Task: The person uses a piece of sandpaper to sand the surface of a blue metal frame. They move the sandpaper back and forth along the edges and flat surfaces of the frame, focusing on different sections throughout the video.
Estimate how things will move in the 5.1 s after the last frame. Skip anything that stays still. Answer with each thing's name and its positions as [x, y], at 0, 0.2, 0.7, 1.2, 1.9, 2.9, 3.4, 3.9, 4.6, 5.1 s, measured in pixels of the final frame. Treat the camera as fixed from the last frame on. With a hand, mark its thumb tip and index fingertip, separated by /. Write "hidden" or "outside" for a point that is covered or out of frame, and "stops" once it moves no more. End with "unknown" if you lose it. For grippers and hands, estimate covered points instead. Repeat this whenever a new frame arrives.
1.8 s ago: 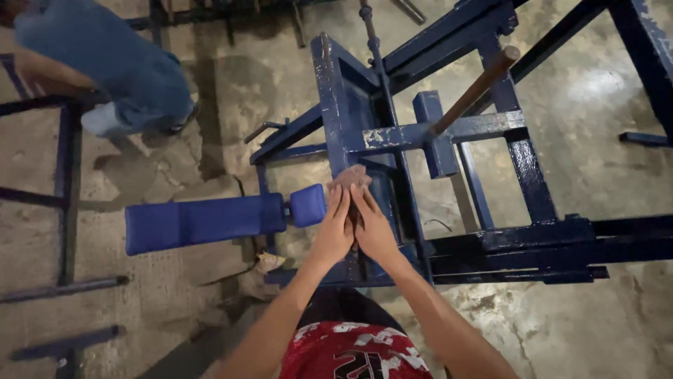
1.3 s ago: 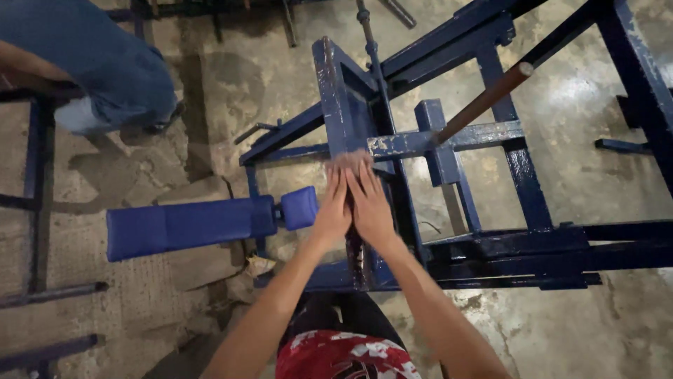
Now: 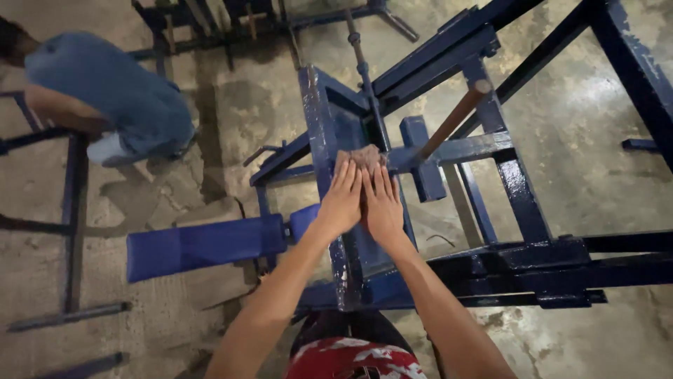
piece of brown sandpaper: [362, 159] [364, 149] [374, 145] [382, 144] [385, 152] [425, 175] [431, 168] [424, 165] [440, 141] [438, 145]
left hand: [357, 196]/[357, 167] [358, 185]/[359, 159] [362, 188]/[367, 155] [370, 186]/[375, 154] [373, 192]/[380, 160] [406, 218]/[423, 186] [416, 212]/[430, 176] [423, 210]/[431, 170] [430, 188]/[437, 149] [430, 194]/[435, 149]
right hand: [367, 193]/[365, 166] [371, 183]/[369, 158] [375, 181]/[376, 155] [384, 179]/[385, 153] [388, 188]/[391, 161] [428, 205]/[430, 183] [428, 198]/[436, 176] [437, 197]/[433, 173] [441, 171]/[444, 148] [443, 169]/[445, 145]

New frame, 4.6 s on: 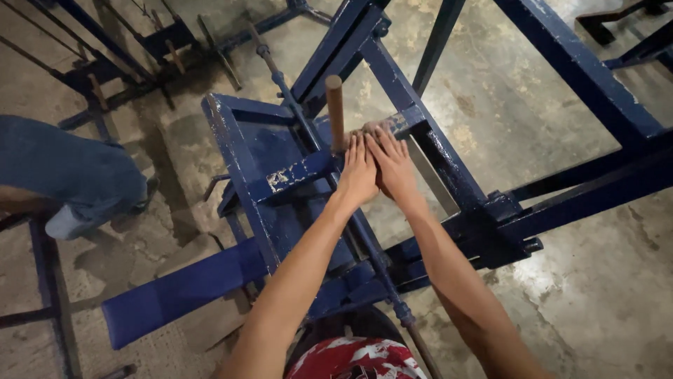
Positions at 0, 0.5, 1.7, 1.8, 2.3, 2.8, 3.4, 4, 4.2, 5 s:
piece of brown sandpaper: [366, 133] [368, 136] [390, 129] [396, 121] [405, 117] [407, 112] [414, 114] [429, 129] [434, 133] [440, 147]
left hand: [373, 179]/[367, 140] [376, 185]/[367, 140] [392, 185]/[387, 138] [400, 173]/[394, 127] [406, 169]/[400, 126] [404, 158]/[406, 117] [416, 152]/[422, 121] [423, 159]/[434, 136] [426, 165]/[440, 139] [436, 182]/[448, 154]
right hand: [373, 161]/[368, 139] [378, 158]/[372, 135] [399, 151]/[395, 131] [401, 144]/[399, 123] [408, 138]/[408, 119] [413, 140]/[413, 112] [428, 144]/[428, 117] [441, 160]/[439, 134] [444, 162]/[444, 138] [452, 177]/[454, 151]

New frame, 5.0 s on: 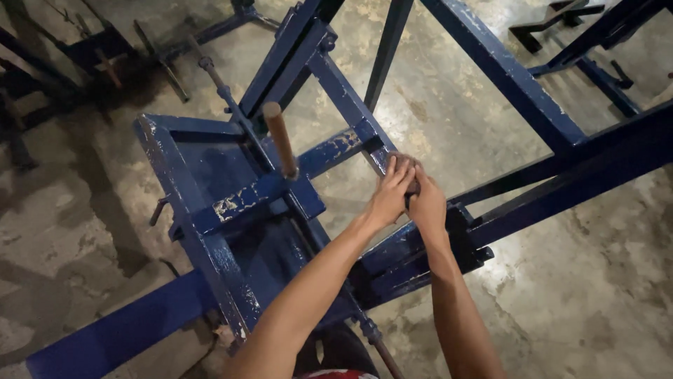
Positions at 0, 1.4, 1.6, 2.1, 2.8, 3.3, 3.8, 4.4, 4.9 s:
piece of brown sandpaper: [405, 163] [271, 198] [275, 194] [283, 174] [285, 149] [286, 148] [283, 144] [213, 192] [182, 219]
left hand: [403, 196]/[412, 169] [269, 235]/[268, 208] [275, 231]/[274, 201] [267, 210]/[275, 179] [271, 169]/[272, 147] [272, 168]/[276, 148] [270, 163]/[274, 146] [219, 231]/[208, 198] [214, 255]/[175, 225]
right hand: [419, 192]/[418, 166] [285, 236]/[274, 210] [274, 240]/[272, 206] [271, 216]/[277, 178] [265, 179]/[275, 151] [273, 173]/[279, 149] [273, 166]/[280, 143] [226, 221]/[221, 190] [190, 247]/[176, 226]

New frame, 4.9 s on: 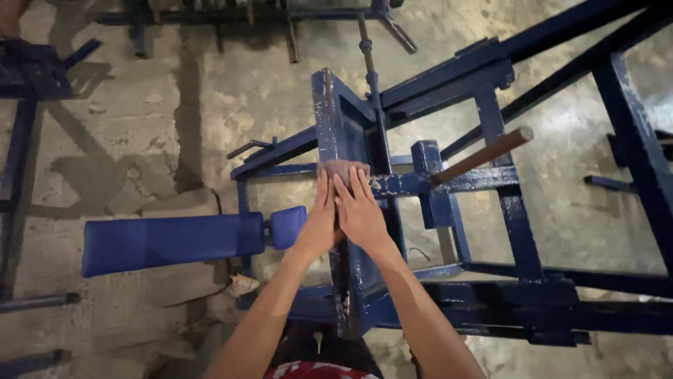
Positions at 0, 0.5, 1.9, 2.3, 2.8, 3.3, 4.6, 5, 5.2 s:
piece of brown sandpaper: [344, 171] [340, 166] [343, 134] [344, 131] [346, 123] [341, 112] [340, 102] [341, 101] [345, 110]
left hand: [348, 215]/[334, 173] [346, 217]/[329, 172] [346, 180]/[336, 139] [346, 173]/[337, 137] [352, 166]/[342, 129] [342, 150]/[338, 117] [340, 143]/[339, 111] [340, 138]/[337, 105] [341, 154]/[337, 117]
right hand: [339, 198]/[338, 175] [344, 195]/[336, 170] [346, 158]/[341, 136] [347, 155]/[342, 133] [351, 146]/[345, 127] [348, 138]/[347, 114] [346, 125]/[350, 100] [346, 121]/[348, 95] [348, 135]/[350, 108]

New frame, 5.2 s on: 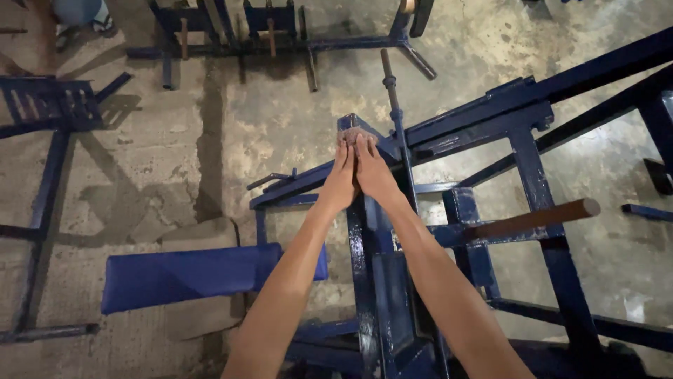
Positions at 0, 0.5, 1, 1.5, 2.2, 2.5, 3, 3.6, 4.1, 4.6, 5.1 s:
piece of brown sandpaper: [356, 137] [353, 158] [354, 179] [365, 227] [366, 247] [368, 267] [375, 293] [369, 303] [363, 306] [378, 327] [405, 373]
left hand: [353, 179]/[349, 144] [353, 197]/[350, 166] [351, 217]/[352, 184] [358, 269]/[357, 239] [361, 281]/[363, 252] [359, 299]/[362, 273] [366, 327]/[369, 301] [357, 341]/[364, 314] [351, 339]/[362, 317] [363, 353]/[371, 339] outside
right hand: [360, 160]/[362, 135] [352, 181]/[352, 158] [357, 207]/[354, 180] [365, 260]/[363, 235] [369, 277]/[370, 248] [372, 304]/[372, 269] [385, 333]/[382, 298] [372, 344]/[374, 309] [363, 344]/[370, 312] [377, 372]/[380, 337] outside

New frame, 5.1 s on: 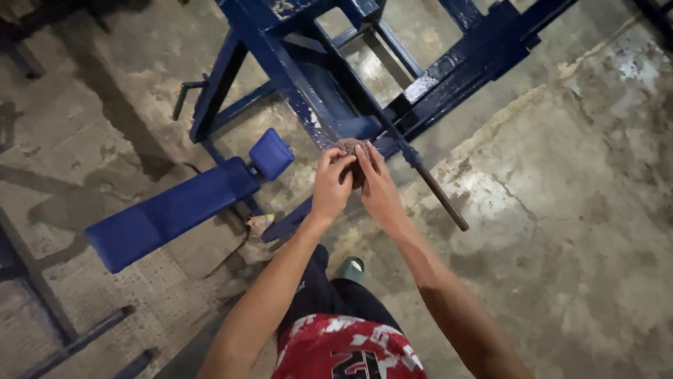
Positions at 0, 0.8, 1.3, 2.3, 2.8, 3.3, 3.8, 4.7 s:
piece of brown sandpaper: [350, 148] [419, 134] [414, 130] [389, 151] [387, 150] [385, 153] [415, 98] [353, 105]
left hand: [350, 172]/[353, 158] [410, 165]/[412, 142] [402, 159]/[406, 143] [377, 183]/[378, 154] [379, 182]/[379, 153] [377, 183]/[379, 158] [405, 137]/[410, 112] [356, 122]/[342, 118]
right hand: [369, 180]/[359, 148] [419, 155]/[422, 134] [411, 154]/[410, 133] [386, 174]/[386, 150] [388, 172]/[388, 148] [383, 181]/[385, 154] [406, 127]/[418, 105] [355, 125]/[342, 118]

